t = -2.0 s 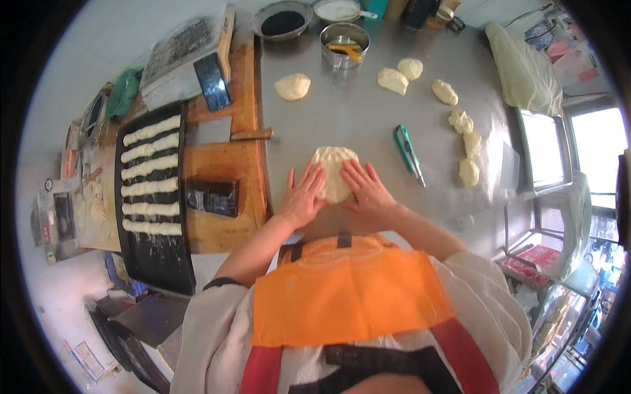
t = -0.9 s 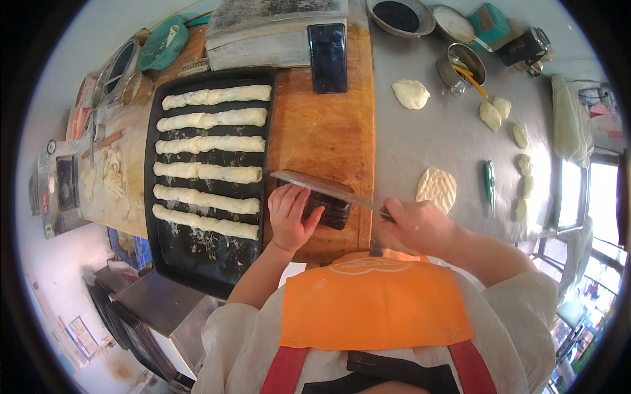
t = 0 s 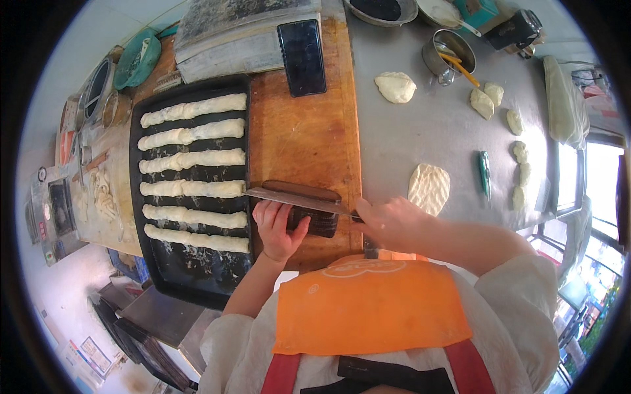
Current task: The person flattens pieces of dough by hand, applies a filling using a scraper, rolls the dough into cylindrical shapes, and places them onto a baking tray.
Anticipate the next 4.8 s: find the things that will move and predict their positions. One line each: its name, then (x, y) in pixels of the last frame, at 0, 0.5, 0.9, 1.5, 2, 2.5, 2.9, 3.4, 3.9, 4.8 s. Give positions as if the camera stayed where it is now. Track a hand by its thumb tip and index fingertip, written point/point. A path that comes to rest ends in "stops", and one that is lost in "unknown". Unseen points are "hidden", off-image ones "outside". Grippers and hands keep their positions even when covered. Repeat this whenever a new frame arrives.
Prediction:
cleaver with wooden handle: (306, 202) (314, 199) (315, 198) (305, 193) (315, 130) (331, 135) stops
slice of dark brown filling: (302, 189) (302, 189) (302, 189) (302, 189) (319, 192) (457, 252) (461, 214) (456, 201) (452, 217) (456, 203)
left hand: (308, 217)/(289, 202) (308, 216)/(291, 199) (306, 215)/(290, 199) (287, 204)/(281, 194) (288, 178)/(280, 172) (414, 234)/(416, 226) (430, 204)/(432, 190) (438, 226)/(443, 196) (422, 222)/(426, 194) (401, 210)/(402, 204)
right hand: (361, 232)/(378, 218) (358, 223)/(373, 210) (356, 222)/(370, 207) (353, 217)/(366, 202) (342, 162)/(336, 141) (435, 247)/(430, 224) (454, 209)/(452, 190) (445, 205)/(448, 184) (427, 224)/(430, 198) (406, 215)/(416, 191)

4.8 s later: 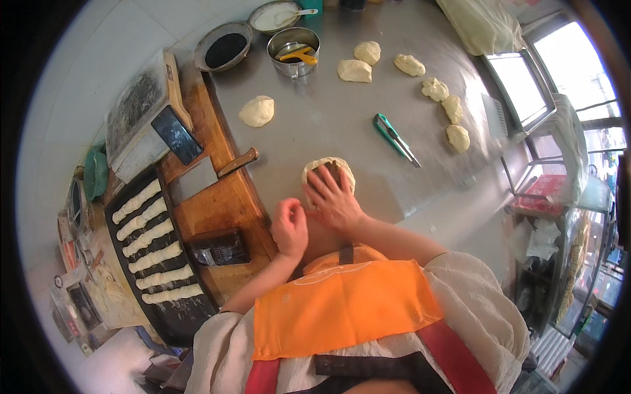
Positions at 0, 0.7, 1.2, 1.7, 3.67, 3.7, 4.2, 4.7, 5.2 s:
piece of pale dough: (328, 180) (327, 173) (319, 161) (317, 188) (378, 195) (382, 196) (428, 225) (439, 248) (446, 274)
left hand: (299, 207)/(297, 202) (341, 191)/(325, 156) (329, 172)/(320, 155) (342, 213)/(341, 186) (380, 227)/(382, 210) (384, 229)/(385, 212) (417, 255)/(424, 248) (421, 277)/(429, 265) (429, 294)/(426, 286)
right hand: (308, 210)/(305, 184) (368, 193)/(370, 181) (347, 175)/(352, 155) (311, 189)/(314, 156) (391, 187)/(393, 180) (398, 188)/(399, 182) (466, 236)/(469, 203) (456, 259)/(462, 248) (471, 280)/(476, 268)

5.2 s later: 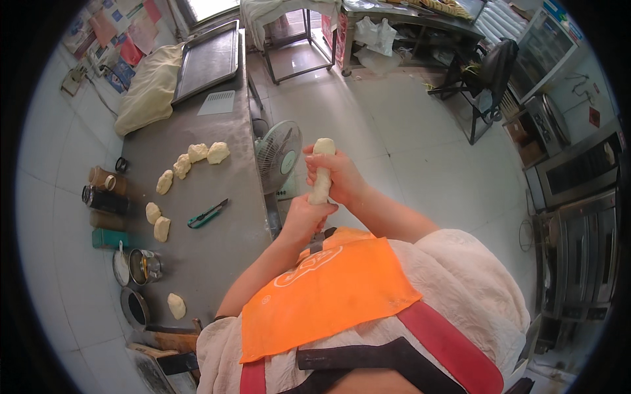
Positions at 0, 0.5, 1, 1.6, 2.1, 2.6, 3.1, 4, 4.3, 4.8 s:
piece of pale dough: (321, 181) (300, 192) (214, 242) (228, 274) (198, 290) (198, 291) (241, 277) outside outside outside
left hand: (333, 206)/(326, 207) (321, 219)/(315, 212) (246, 243)/(244, 246) (240, 277)/(224, 282) (195, 270)/(178, 280) (214, 288)/(193, 298) (269, 280)/(243, 287) outside outside outside
right hand: (312, 160)/(307, 152) (276, 178)/(269, 170) (193, 239)/(190, 238) (255, 280)/(228, 282) (201, 280)/(184, 280) (201, 283)/(183, 277) (255, 263)/(229, 267) outside outside outside

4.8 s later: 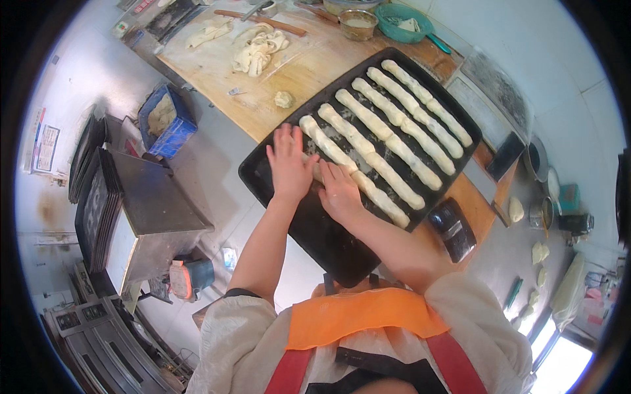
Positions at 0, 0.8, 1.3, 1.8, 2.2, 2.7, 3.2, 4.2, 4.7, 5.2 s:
piece of pale dough: (516, 209) (516, 209) (516, 209) (516, 209) (514, 218) (502, 270) (484, 274) (487, 280) hidden hidden
yellow-handled scraper: hidden hidden (545, 213) (513, 283) (507, 284) (553, 221) stops
left hand: (314, 156)/(295, 129) (323, 172)/(312, 145) (466, 264)/(477, 245) (513, 229)/(520, 208) (511, 219)/(515, 215) (495, 266)/(495, 259) (483, 277)/(482, 270) (487, 279)/(488, 272) (485, 290)/(488, 279) (491, 295)/(498, 285)
right hand: (322, 187)/(322, 166) (470, 254)/(473, 245) (547, 213)/(548, 216) (517, 279)/(513, 278) (509, 280)/(505, 280) (540, 240)/(535, 237) (492, 259)/(494, 259) (493, 261)/(493, 258) (492, 264)/(489, 264) (497, 279)/(496, 276)

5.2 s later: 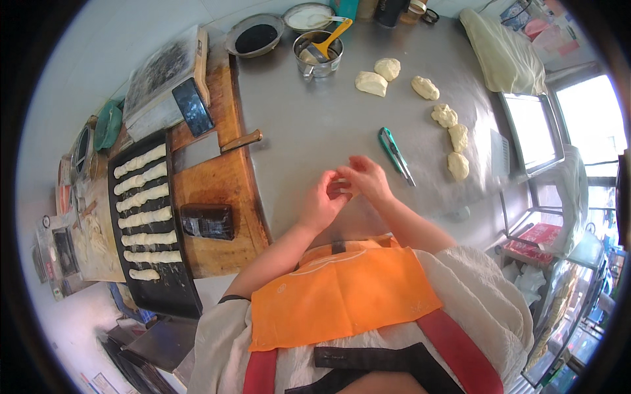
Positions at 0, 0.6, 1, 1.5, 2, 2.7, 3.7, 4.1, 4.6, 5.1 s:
piece of pale dough: hidden (316, 175) (321, 164) (325, 175) (328, 169) (324, 166) (327, 172) (325, 170) (326, 169) (330, 175)
left hand: (347, 194)/(342, 177) (302, 198)/(300, 192) (313, 170)/(304, 160) (320, 178)/(317, 165) (295, 187)/(291, 177) (320, 182)/(312, 153) (326, 208)/(321, 184) (324, 183)/(320, 157) (324, 185)/(312, 157) (326, 219)/(326, 193)
right hand: (344, 169)/(351, 160) (317, 203)/(314, 168) (323, 171)/(328, 144) (325, 169)/(326, 161) (317, 204)/(321, 167) (319, 192)/(316, 156) (335, 214)/(332, 180) (327, 190)/(325, 158) (332, 202)/(330, 164) (339, 224)/(334, 192)

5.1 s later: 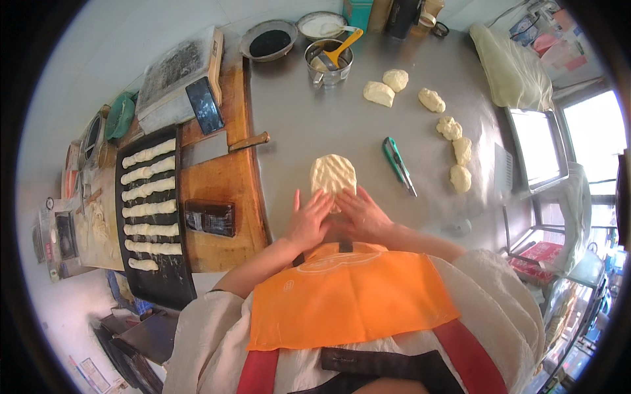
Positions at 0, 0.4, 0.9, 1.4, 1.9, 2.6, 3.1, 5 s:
cleaver with wooden handle: (215, 149) (215, 149) (215, 149) (215, 149) (213, 171) (210, 210) (203, 208) (238, 165)
slice of dark brown filling: hidden hidden hidden hidden hidden (217, 205) (217, 205) (234, 188)
left hand: (327, 225)/(329, 199) (329, 181)/(329, 159) (331, 199)/(321, 168) (280, 217)/(273, 202) (216, 218)/(208, 211) (220, 222)/(209, 215) (218, 220)/(208, 214) (213, 193)/(205, 173)
right hand: (339, 230)/(336, 198) (332, 195)/(334, 165) (342, 207)/(346, 172) (307, 185)/(299, 170) (259, 186)/(260, 174) (262, 225)/(263, 217) (254, 226)/(261, 217) (289, 183)/(291, 172)

